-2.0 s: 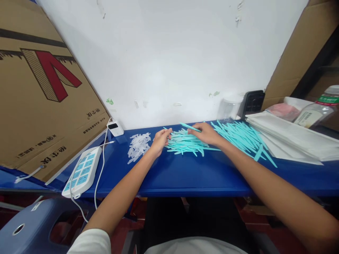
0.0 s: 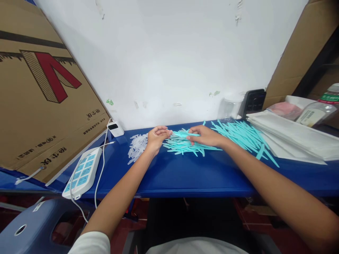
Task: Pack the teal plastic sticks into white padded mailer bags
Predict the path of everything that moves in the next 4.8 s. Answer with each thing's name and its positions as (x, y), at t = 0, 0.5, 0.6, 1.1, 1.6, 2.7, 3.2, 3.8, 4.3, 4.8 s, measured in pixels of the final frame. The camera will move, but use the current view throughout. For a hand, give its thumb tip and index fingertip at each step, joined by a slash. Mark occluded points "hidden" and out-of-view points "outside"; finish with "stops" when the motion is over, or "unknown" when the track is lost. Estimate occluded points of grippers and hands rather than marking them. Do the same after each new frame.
teal plastic stick: hidden hidden hidden hidden (202, 113) (204, 115) (203, 117) (197, 119) (200, 128) (202, 126)
small clear plastic cap: hidden hidden hidden hidden hidden hidden hidden (161, 132) (169, 134) (170, 133)
left hand: (173, 132)/(167, 129) (174, 133)/(168, 130) (176, 134)/(169, 131) (178, 134)/(172, 133) (170, 130)/(169, 132) (153, 135)/(155, 134) (158, 136)/(153, 138) (163, 129)/(161, 133) (169, 132)/(167, 134) (170, 131)/(167, 134)
right hand: (186, 138)/(190, 140) (186, 139)/(190, 140) (185, 139)/(191, 141) (185, 132)/(189, 136) (201, 115)/(201, 123) (205, 119)/(204, 123) (205, 120)/(202, 124) (200, 121)/(197, 126) (191, 132)/(192, 135) (189, 129)/(188, 130)

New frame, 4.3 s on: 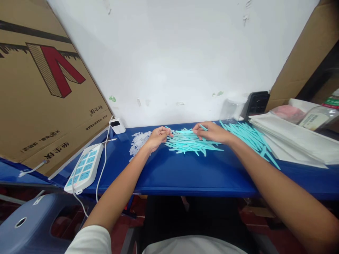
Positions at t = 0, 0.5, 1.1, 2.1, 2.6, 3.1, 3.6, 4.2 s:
teal plastic stick: (203, 128) (205, 126) (203, 126) (205, 126) (198, 125) (189, 130) (183, 133) (183, 133)
right hand: (194, 132)/(195, 135) (192, 128)/(191, 130) (191, 129)/(188, 129) (195, 128)/(196, 123) (194, 125)/(192, 128) (189, 129)/(187, 135) (186, 136)/(185, 136) (186, 136)/(184, 136)

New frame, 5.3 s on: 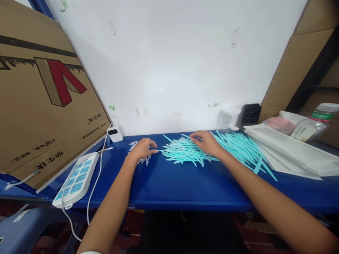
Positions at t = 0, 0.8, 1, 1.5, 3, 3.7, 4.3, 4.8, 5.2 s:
teal plastic stick: (165, 151) (167, 137) (178, 142) hidden hidden hidden hidden hidden hidden
teal plastic stick: hidden hidden hidden hidden (205, 134) (204, 123) (197, 125) (185, 130) (178, 139)
small clear plastic cap: hidden hidden hidden hidden hidden hidden (155, 147) (162, 136) (164, 138)
left hand: (158, 150)/(157, 148) (162, 140)/(163, 141) (176, 145)/(177, 144) (172, 140)/(172, 141) (151, 157)/(146, 152) (150, 153)/(150, 153) (155, 150)/(157, 148) (160, 134)/(159, 135) (162, 133)/(161, 138)
right hand: (192, 139)/(190, 138) (190, 138)/(187, 138) (187, 139)/(185, 140) (195, 138)/(196, 142) (204, 137)/(209, 139) (206, 129)/(207, 129) (200, 131)/(202, 132) (190, 134)/(193, 137) (188, 136)/(190, 139)

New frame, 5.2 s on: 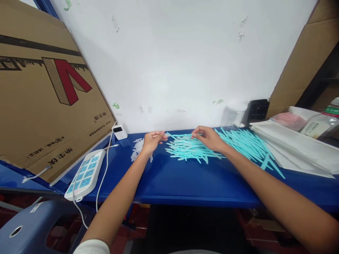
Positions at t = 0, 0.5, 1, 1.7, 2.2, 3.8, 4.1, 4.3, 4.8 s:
left hand: (166, 130)/(165, 135) (169, 132)/(168, 137) (166, 134)/(164, 135) (158, 147)/(153, 148) (161, 137)/(161, 138) (164, 138)/(164, 139) stops
right hand: (192, 133)/(193, 136) (190, 135)/(191, 138) (193, 135)/(193, 137) (218, 127)/(218, 128) (221, 140)/(227, 140) (221, 129)/(228, 132) (222, 132)/(226, 131) (223, 134)/(227, 134) (221, 136)/(225, 133)

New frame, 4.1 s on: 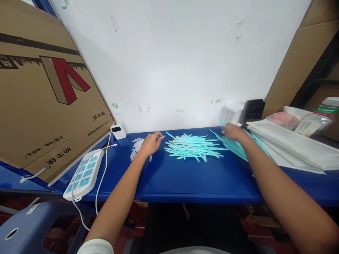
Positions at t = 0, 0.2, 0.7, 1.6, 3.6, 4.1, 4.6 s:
bunch of teal plastic sticks: (225, 127) (224, 128) (222, 130) (219, 124) (223, 129) (224, 133) (224, 135)
right hand: (220, 132)/(223, 131) (221, 133)/(225, 133) (219, 136)/(223, 132) (218, 126)/(219, 128) (223, 134)/(227, 136) (222, 141)/(226, 137) (226, 147)/(229, 141)

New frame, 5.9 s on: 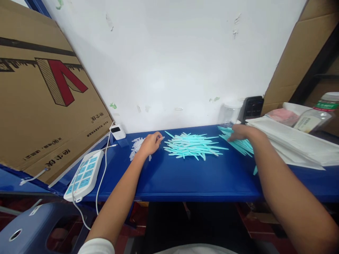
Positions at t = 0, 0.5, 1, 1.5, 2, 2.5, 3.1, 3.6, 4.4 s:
bunch of teal plastic sticks: (227, 131) (225, 131) (224, 132) (223, 132) (218, 124) (217, 125) (227, 167) (218, 142) (198, 128)
teal plastic stick: hidden hidden hidden hidden (216, 134) (222, 176) (225, 180) (218, 156) hidden
small clear plastic cap: (163, 137) (163, 137) (163, 137) (163, 136) (163, 137) (163, 137) (164, 137) (168, 137) (170, 135)
left hand: (163, 138)/(163, 139) (163, 138)/(163, 139) (163, 138)/(163, 140) (163, 138)/(163, 139) (163, 138)/(163, 139) (163, 138)/(163, 139) (165, 138)/(165, 138) (168, 136)/(169, 137) (169, 137)/(169, 134)

